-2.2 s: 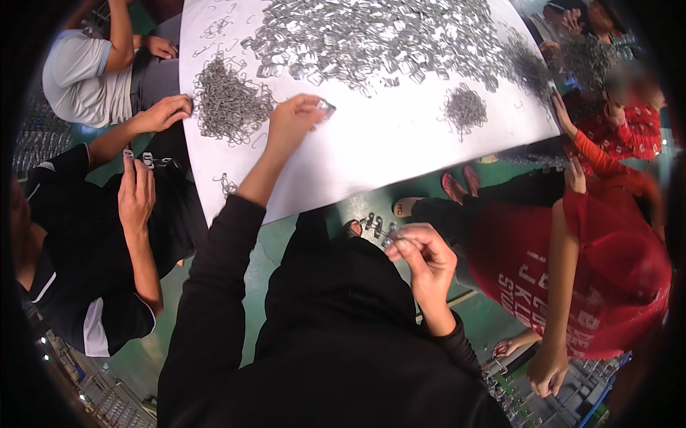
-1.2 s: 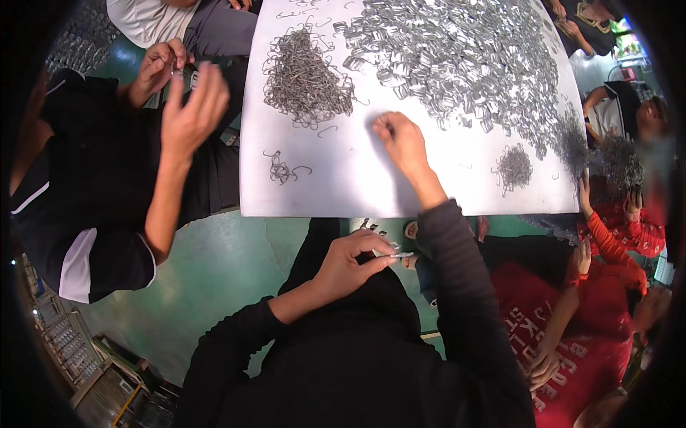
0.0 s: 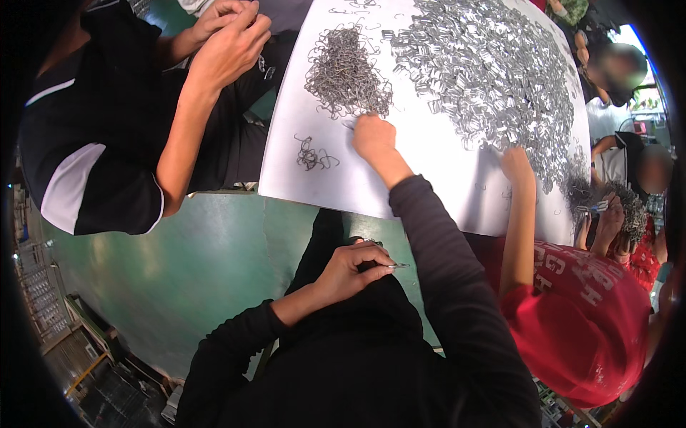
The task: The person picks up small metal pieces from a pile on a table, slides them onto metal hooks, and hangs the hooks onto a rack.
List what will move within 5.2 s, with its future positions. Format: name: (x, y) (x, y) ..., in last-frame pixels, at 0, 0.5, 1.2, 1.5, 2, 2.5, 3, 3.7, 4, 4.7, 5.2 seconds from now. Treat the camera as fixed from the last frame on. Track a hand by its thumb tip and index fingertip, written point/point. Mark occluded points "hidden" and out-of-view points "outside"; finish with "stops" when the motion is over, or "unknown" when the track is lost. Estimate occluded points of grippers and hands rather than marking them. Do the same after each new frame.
chain of metal buckles and hooks: (370, 243) (386, 237) (425, 242) (451, 254) (461, 257) (451, 254) (444, 246) (413, 244) (424, 239) (457, 239) (451, 240)
silver metal buckle: (394, 266) (399, 247) (439, 239) (449, 252) hidden hidden hidden hidden hidden hidden hidden
silver metal buckle: hidden hidden hidden hidden hidden (473, 142) (457, 239) (423, 240) (433, 237) (462, 246) (458, 249)
wire hook: hidden (422, 159) (453, 249) (465, 249) hidden hidden hidden hidden hidden hidden hidden
wire hook: hidden hidden hidden hidden hidden hidden hidden (434, 181) (449, 247) (469, 256) (465, 254)
left hand: (391, 271)/(391, 265) (396, 252)/(397, 246) (429, 246)/(429, 237) (441, 260)/(446, 250) (458, 141)/(460, 136) (472, 150)/(471, 143) (448, 241)/(455, 233) (417, 247)/(426, 234) (422, 245)/(421, 236) (417, 96)/(414, 81) (418, 105)/(411, 94)
right hand: (361, 130)/(363, 129) (419, 166)/(421, 166) (453, 257)/(453, 253) (457, 256)/(462, 255) (461, 270)/(466, 271) (448, 265)/(453, 265) (439, 249)/(445, 248) (433, 188)/(434, 186) (458, 250)/(456, 251) (465, 258)/(471, 259) (460, 256)/(465, 257)

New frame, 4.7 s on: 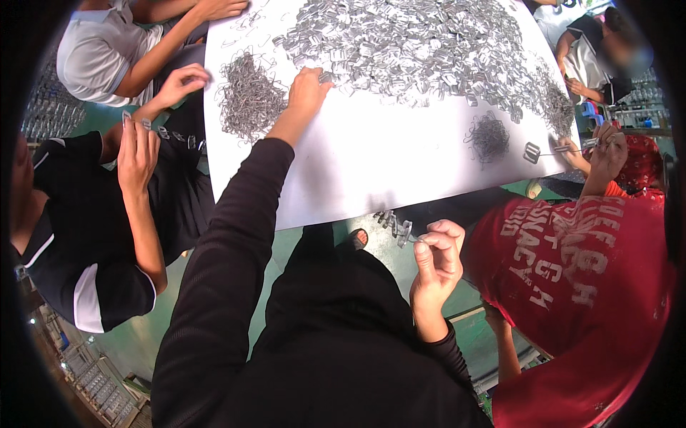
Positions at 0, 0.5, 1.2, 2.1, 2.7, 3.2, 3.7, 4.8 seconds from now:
chain of metal buckles and hooks: (397, 227) (395, 228) (418, 224) (324, 223) (338, 236) (320, 224) (333, 225) (379, 248)
silver metal buckle: (325, 77) (326, 82) (428, 212) (356, 242) (349, 237) (352, 243) (351, 244) (371, 246)
wire hook: hidden hidden hidden hidden hidden hidden (330, 134) (395, 243)
left hand: (329, 83)/(320, 71) (335, 91)/(325, 83) (420, 215)/(416, 211) (362, 250)/(360, 236) (354, 246)/(354, 236) (358, 250)/(356, 240) (358, 251)/(356, 242) (379, 256)/(379, 241)
right hand: (412, 244)/(420, 242) (411, 240)/(417, 239) (421, 227)/(428, 224) (298, 109)/(299, 96) (303, 132)/(302, 128) (350, 150)/(351, 145) (335, 136)/(334, 133) (393, 248)/(398, 241)

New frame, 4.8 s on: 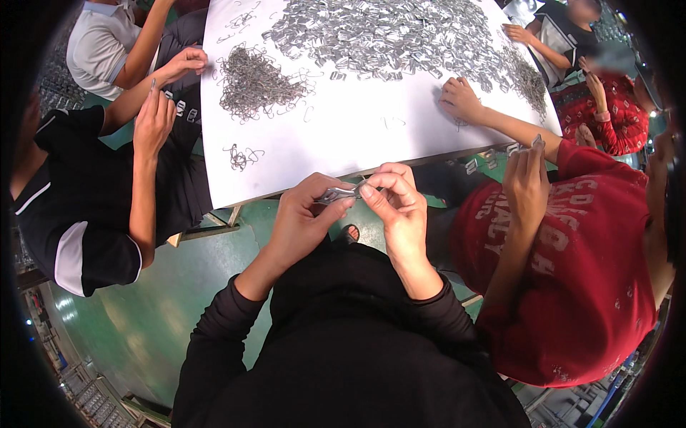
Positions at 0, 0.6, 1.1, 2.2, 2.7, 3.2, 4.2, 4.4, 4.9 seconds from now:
chain of metal buckles and hooks: (347, 194) (352, 200) (328, 197) (346, 191) (356, 178) (365, 179) (321, 184) (324, 196) (337, 188)
silver metal buckle: hidden (354, 179) (335, 192) (349, 182) hidden hidden hidden hidden hidden
silver metal buckle: (338, 76) (338, 76) (338, 76) (338, 76) (338, 76) (363, 108) (331, 185) (333, 188) (345, 181)
wire hook: hidden hidden hidden (355, 185) (371, 197) hidden hidden hidden hidden
wire hook: hidden hidden hidden hidden hidden hidden (283, 117) (293, 120) (360, 166)
left hand: (349, 202)/(349, 189) (345, 185)/(361, 169) (335, 201)/(344, 183) (345, 193)/(356, 167) (338, 100)/(329, 90) (360, 112)/(353, 105) (331, 202)/(328, 193) (332, 203)/(330, 196) (339, 193)/(336, 186)
right hand: (361, 192)/(365, 186) (358, 207)/(364, 198) (343, 143)/(341, 136) (359, 192)/(362, 185) (368, 203)/(371, 194) (375, 196)/(373, 193) (296, 121)/(297, 117) (298, 123)/(299, 120) (368, 162)/(366, 166)

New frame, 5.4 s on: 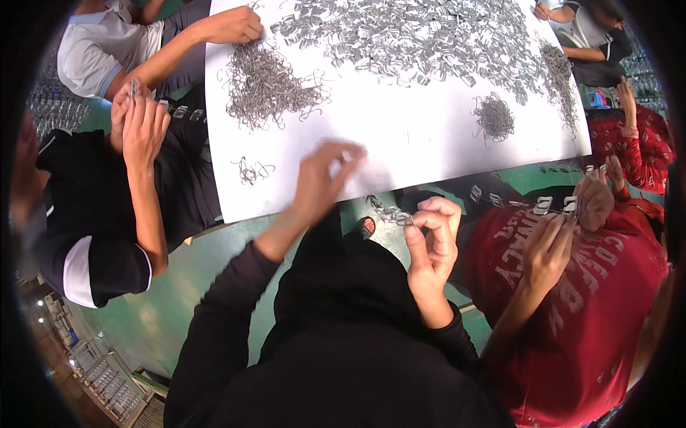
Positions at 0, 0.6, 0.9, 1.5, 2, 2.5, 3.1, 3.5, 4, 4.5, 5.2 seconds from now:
chain of metal buckles and hooks: (389, 212) (394, 211) (389, 210) (388, 207) (349, 211) (335, 211) (359, 235) (347, 219) (382, 210) (391, 205) (380, 199)
silver metal buckle: hidden (356, 81) (359, 106) (384, 198) (361, 222) (358, 233) (364, 220) (364, 213) (374, 210) hidden hidden
silver metal buckle: hidden hidden hidden hidden hidden hidden hidden hidden hidden (354, 96) (390, 180)
wire hook: hidden hidden hidden hidden hidden hidden (351, 101) (372, 146) (390, 206) hidden hidden
left hand: (355, 157)/(354, 149) (359, 86)/(352, 75) (357, 119)/(355, 107) (381, 207)/(381, 201) (360, 229)/(360, 224) (357, 239)/(360, 229) (357, 228)/(359, 218) (360, 220)/(355, 211) (372, 215)/(372, 202) (352, 106)/(355, 93) (380, 180)/(375, 172)
right hand: (403, 225)/(410, 222) (404, 225)/(409, 222) (396, 219)/(401, 215) (383, 219)/(389, 212) (328, 109)/(328, 107) (332, 76)/(329, 72) (352, 103)/(352, 98) (374, 147)/(371, 144) (390, 214)/(394, 210) (397, 214)/(402, 209) (385, 206)/(389, 202)

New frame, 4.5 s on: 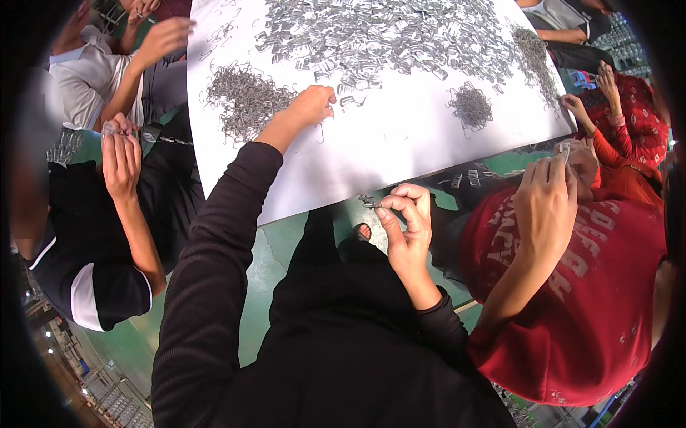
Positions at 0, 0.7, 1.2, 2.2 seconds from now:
chain of metal buckles and hooks: (370, 202) (360, 198) (347, 201) (336, 214)
silver metal buckle: (330, 104) (367, 179) (349, 188) (345, 221)
left hand: (329, 114)/(331, 101) (357, 180)/(352, 173) (340, 194)/(336, 189) (343, 223)/(340, 219)
right hand: (377, 210)/(381, 205) (365, 204)/(369, 200) (349, 208)/(352, 203) (326, 139)/(328, 140)

